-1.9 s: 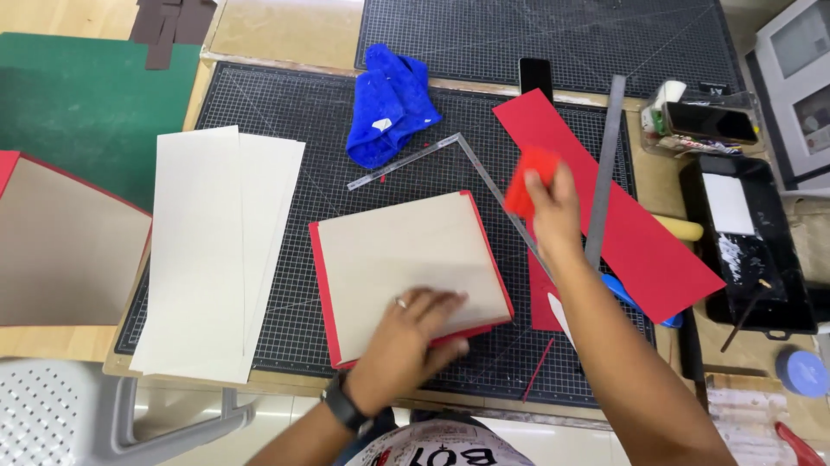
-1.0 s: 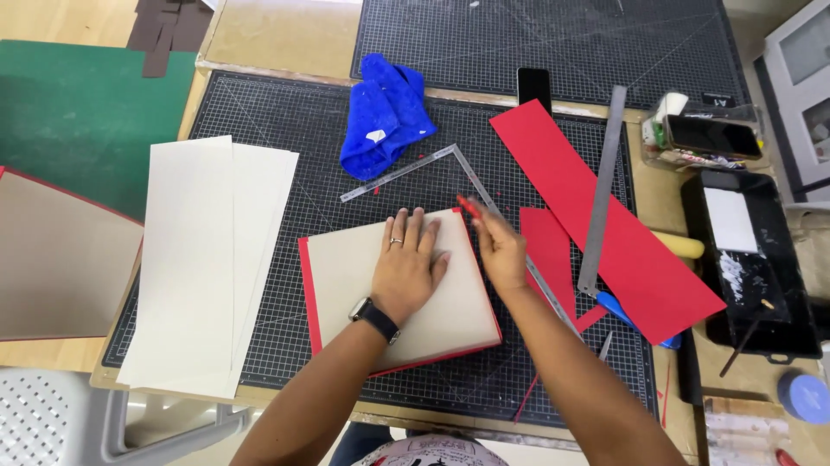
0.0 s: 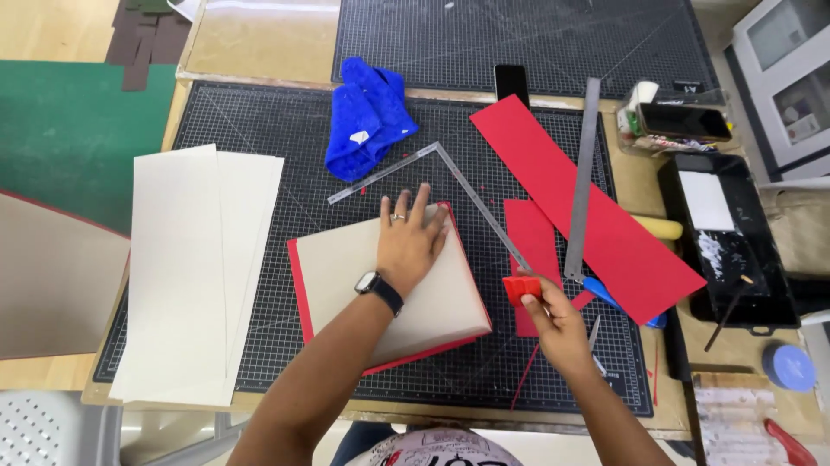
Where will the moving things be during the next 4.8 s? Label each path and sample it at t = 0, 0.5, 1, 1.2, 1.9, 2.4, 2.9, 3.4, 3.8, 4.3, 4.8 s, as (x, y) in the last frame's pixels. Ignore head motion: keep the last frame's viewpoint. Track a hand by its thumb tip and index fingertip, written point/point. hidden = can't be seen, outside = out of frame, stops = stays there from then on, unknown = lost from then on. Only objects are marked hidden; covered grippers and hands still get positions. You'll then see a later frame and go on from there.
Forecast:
red plastic squeegee: (523, 290) (470, 199) (450, 204) (449, 207) (455, 213) (521, 334) (519, 343) stops
grey board cover with red edges: (388, 287) (389, 283) (392, 284) (391, 286) (390, 286) (392, 287) (386, 291) (396, 283) (402, 273) (399, 281) (397, 287)
thin brown glue brush: (728, 313) (728, 313) (728, 313) (728, 313) (728, 313) (728, 313) (728, 313) (790, 268) (737, 226) (757, 262) (749, 243)
left hand: (446, 232)/(445, 209) (471, 262)/(466, 228) (474, 264)/(469, 233) (473, 265)/(470, 235) (449, 258)/(447, 237) (472, 273)/(459, 228) (487, 288)/(474, 233) (491, 286)/(477, 231) (491, 286)/(480, 229) (493, 286)/(480, 230) (491, 284)/(476, 234)
right hand: (524, 297)/(519, 274) (474, 204)/(469, 182) (459, 203)/(451, 192) (458, 206)/(450, 196) (467, 219)/(451, 208) (527, 338)/(530, 309) (725, 369)/(744, 332) (798, 274)/(789, 270) (737, 223)/(728, 228) (743, 254)/(735, 256) (751, 229)/(742, 239)

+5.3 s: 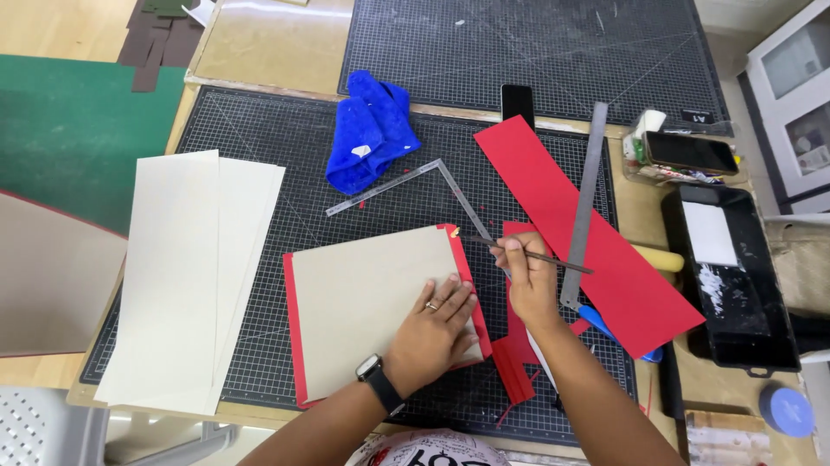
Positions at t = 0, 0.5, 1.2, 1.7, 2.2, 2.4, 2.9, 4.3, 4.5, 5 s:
thin brown glue brush: (524, 252) (553, 319) (519, 325) (528, 337) (538, 336) (541, 332) (544, 362) (572, 408) (567, 408) (566, 377)
left hand: (474, 336)/(477, 298) (475, 370)/(480, 341) (429, 298)/(455, 239) (427, 289)/(472, 239) (423, 289)/(463, 255) (426, 288)/(460, 259) (425, 288)/(458, 266) stops
right hand: (513, 243)/(501, 245) (544, 307)/(529, 306) (502, 305)/(492, 305) (502, 314)/(495, 319) (511, 317)/(509, 326) (520, 313)/(509, 318) (515, 341)/(510, 345) (555, 389)/(540, 396) (544, 389)/(531, 396) (544, 357)/(528, 358)

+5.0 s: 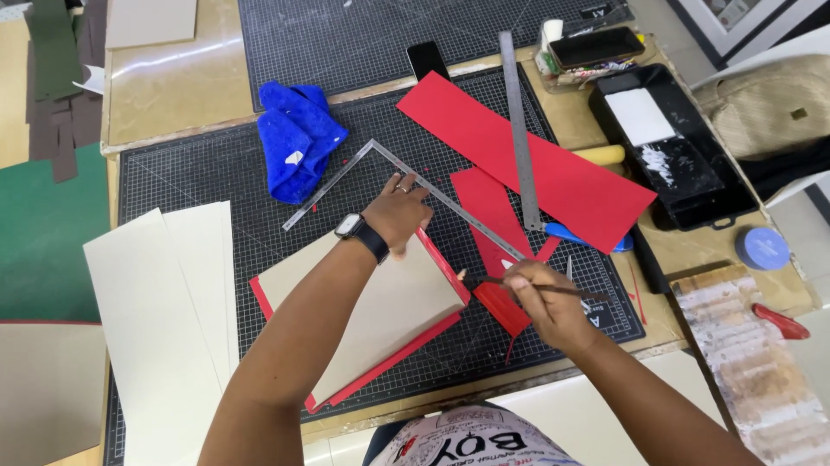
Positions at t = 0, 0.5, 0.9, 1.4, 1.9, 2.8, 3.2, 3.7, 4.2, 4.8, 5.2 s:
thin brown glue brush: (532, 285) (533, 294) (530, 290) (507, 248) (489, 226) (462, 200) (458, 191) (475, 201) (439, 185) (442, 152) (421, 132)
left hand: (395, 257)/(419, 231) (397, 259)/(417, 226) (398, 262)/(417, 226) (394, 250)/(409, 213) (394, 239)/(406, 201) (392, 226)/(402, 202) (394, 228)/(405, 204) (395, 228)/(402, 206) (395, 229)/(402, 205) (393, 228)/(401, 200) (392, 229)/(398, 200)
right hand: (514, 277)/(502, 284) (519, 285)/(510, 299) (510, 279)/(507, 299) (486, 245)/(483, 261) (465, 223)/(465, 235) (439, 197)/(439, 211) (435, 185)/(433, 195) (455, 198)/(458, 218) (416, 180)/(418, 192) (429, 141)/(427, 165) (406, 122)/(408, 147)

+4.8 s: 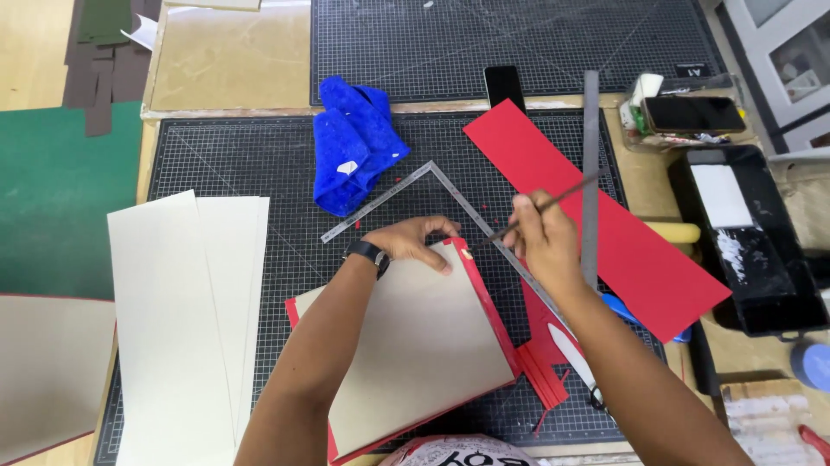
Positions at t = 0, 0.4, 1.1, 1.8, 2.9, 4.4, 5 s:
grey board cover with red edges: (403, 342) (404, 341) (401, 341) (398, 337) (386, 331) (398, 340) (400, 331)
thin brown glue brush: (532, 214) (507, 181) (515, 192) (534, 220) (591, 301) (788, 321) (753, 319)
left hand: (450, 273)/(459, 239) (449, 273)/(457, 238) (449, 273)/(456, 238) (451, 271)/(457, 237) (455, 264)/(465, 268) (448, 299)/(492, 306) (348, 194)/(308, 166)
right hand: (521, 199)/(510, 221) (493, 167)/(488, 192) (498, 180)/(494, 205) (516, 210)/(512, 233) (572, 293)/(561, 310) (777, 310)/(785, 306) (584, 392)/(580, 373)

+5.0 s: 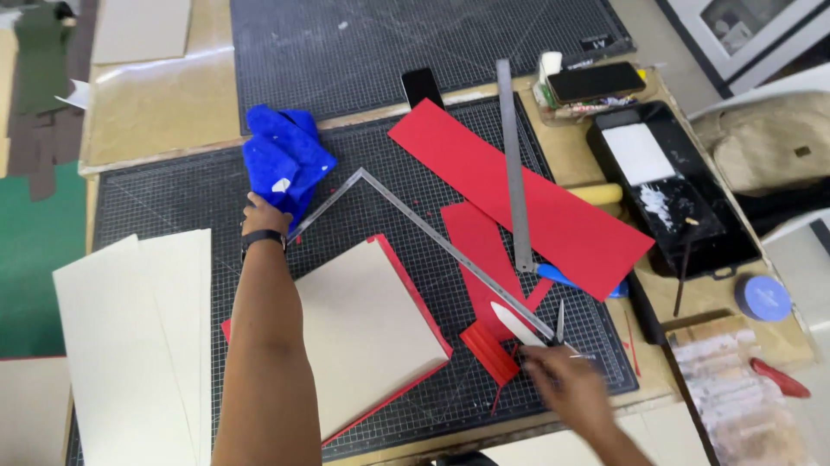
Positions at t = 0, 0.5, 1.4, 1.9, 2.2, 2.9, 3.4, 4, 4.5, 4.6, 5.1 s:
red plastic squeegee: (489, 352) (481, 340) (370, 241) (451, 357) (471, 359) (504, 271) (403, 267) (406, 284) (407, 280) (409, 288) (385, 282)
grey board cover with red edges: (342, 334) (342, 334) (343, 340) (336, 340) (339, 341) (388, 368) (392, 366) (389, 371) (390, 369) (391, 371) (398, 369)
blue cloth: (285, 163) (284, 168) (278, 181) stops
left hand: (291, 215)/(246, 194) (262, 199)/(244, 189) (366, 279)/(353, 261) (361, 280)/(354, 266) (331, 295)/(305, 258) (396, 317)/(391, 234) (404, 308)/(404, 272) (392, 325)/(367, 253) (384, 325)/(367, 281) (382, 326)/(366, 282) (385, 351)/(373, 308)
right hand: (530, 369)/(525, 351) (484, 348)/(487, 339) (387, 249)/(378, 249) (475, 355)/(447, 347) (472, 365)/(473, 356) (506, 277)/(505, 266) (429, 278)/(414, 264) (431, 301)/(411, 282) (438, 299)/(416, 277) (441, 308)/(418, 286) (424, 296)/(398, 283)

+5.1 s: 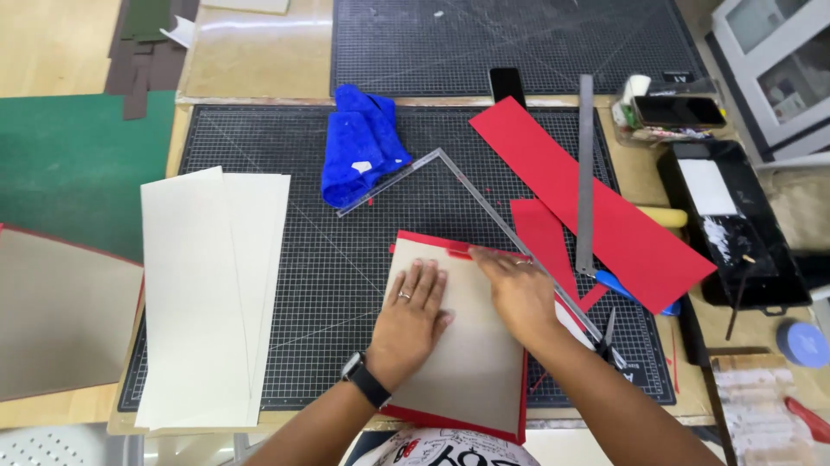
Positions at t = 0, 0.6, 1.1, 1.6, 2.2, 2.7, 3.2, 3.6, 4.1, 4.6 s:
red plastic squeegee: (463, 252) (439, 261) (432, 239) (411, 248) (491, 221) (525, 261) (456, 218) (515, 321) (517, 313) (523, 320)
grey board cover with red edges: (458, 337) (456, 335) (456, 335) (461, 335) (459, 332) (415, 312) stops
left hand: (454, 315)/(445, 275) (456, 330)/(449, 286) (459, 332)/(447, 288) (460, 329)/(446, 289) (404, 396)/(463, 366) (373, 287)/(392, 252) (433, 243)/(413, 222) stops
right hand: (497, 272)/(474, 256) (463, 284)/(446, 255) (450, 262)/(427, 231) (439, 270)/(418, 243) (512, 224)/(500, 211) (539, 263)/(526, 240) (462, 221)/(457, 208) (526, 321)/(515, 312) (525, 313)/(515, 302) (532, 318)/(521, 310)

